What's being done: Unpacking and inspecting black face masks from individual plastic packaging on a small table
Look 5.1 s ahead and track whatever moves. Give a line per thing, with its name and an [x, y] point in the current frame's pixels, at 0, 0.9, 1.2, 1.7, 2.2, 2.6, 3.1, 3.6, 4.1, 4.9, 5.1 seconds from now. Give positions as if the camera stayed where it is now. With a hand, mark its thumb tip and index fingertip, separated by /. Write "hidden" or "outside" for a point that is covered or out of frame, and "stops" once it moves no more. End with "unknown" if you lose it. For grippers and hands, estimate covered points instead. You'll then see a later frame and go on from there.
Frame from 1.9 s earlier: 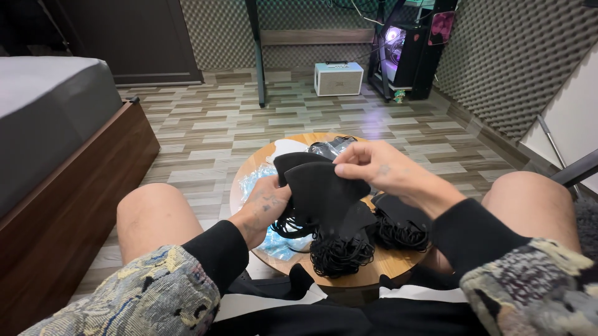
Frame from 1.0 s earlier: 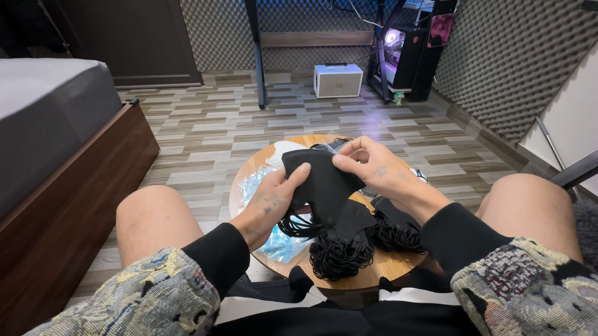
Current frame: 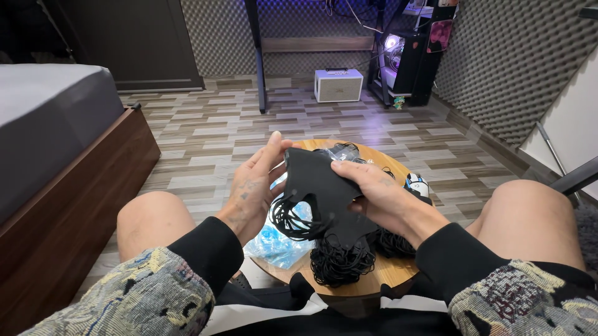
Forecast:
stack of black face masks: [318, 185] [312, 183] [303, 183] [301, 181] [297, 183] [294, 180] [305, 176] [317, 179] [320, 180] [321, 187] [326, 185]
single black face mask: hidden hidden [339, 223] [339, 223] [351, 199] [365, 217] [321, 181] [319, 178] hidden hidden hidden
left hand: [283, 137]/[294, 143] [313, 179]/[308, 183] [302, 176]/[299, 180] [299, 175]/[295, 178] [298, 176]/[292, 179] [294, 174]/[292, 178] [308, 178]/[308, 182] [296, 151]/[315, 172] [320, 164]/[323, 175] [304, 153]/[307, 152] [320, 172]/[309, 166]
right hand: [332, 165]/[320, 169] [360, 167]/[349, 181] [354, 227]/[360, 214] [359, 227]/[365, 214] [369, 194]/[370, 189] [378, 188]/[380, 194] [338, 162]/[344, 159] [341, 157]/[347, 156] [334, 154]/[333, 162] [336, 163]/[331, 170] [344, 154]/[338, 163]

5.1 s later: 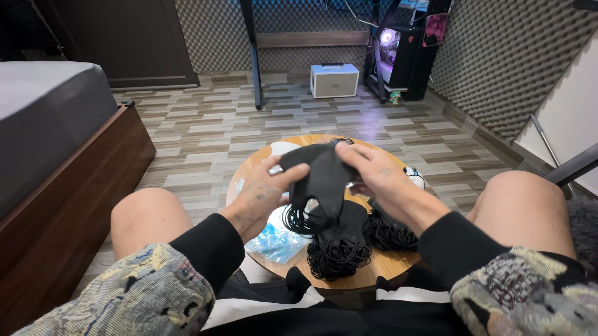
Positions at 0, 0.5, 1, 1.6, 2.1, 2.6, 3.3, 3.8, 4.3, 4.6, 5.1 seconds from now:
stack of black face masks: [320, 179] [349, 197] [350, 197] [351, 197] [338, 192] [324, 207] [349, 159] [340, 166] [323, 181] [319, 215] [326, 186]
clear plastic bag: hidden [273, 209] [273, 209] [270, 204] [288, 137] [282, 160] [287, 192] [287, 196] [299, 210] [315, 213] [315, 186]
left hand: [313, 165]/[303, 160] [294, 183]/[275, 186] [259, 230]/[239, 227] [252, 203]/[246, 206] [267, 167]/[266, 140] [274, 162]/[271, 158] [290, 186]/[285, 182] [297, 195]/[294, 187] [304, 192]/[304, 182] [315, 195]/[312, 169] [296, 169]/[292, 173]
right hand: [337, 148]/[332, 157] [353, 184]/[357, 193] [356, 185]/[358, 194] [358, 184]/[361, 194] [343, 181]/[347, 194] [330, 197]/[331, 203] [347, 142]/[350, 141] [339, 155]/[341, 154] [329, 176]/[329, 175] [323, 203]/[337, 202] [340, 183]/[345, 185]

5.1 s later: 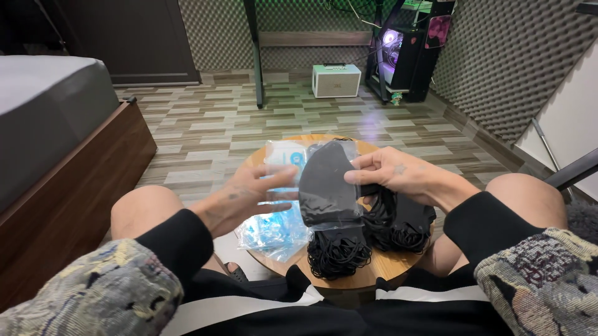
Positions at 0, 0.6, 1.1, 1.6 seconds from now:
stack of black face masks: [331, 185] [317, 190] [295, 176] [303, 187]
clear plastic bag: [320, 185] [325, 189] [303, 176] [303, 187]
left hand: [302, 168]/[297, 172] [320, 176]/[311, 178] [301, 161]/[288, 166] [307, 169]/[291, 167]
right hand: [344, 182]/[348, 185] [330, 178]/[330, 188] [363, 173]/[354, 188] [334, 186]/[336, 195]

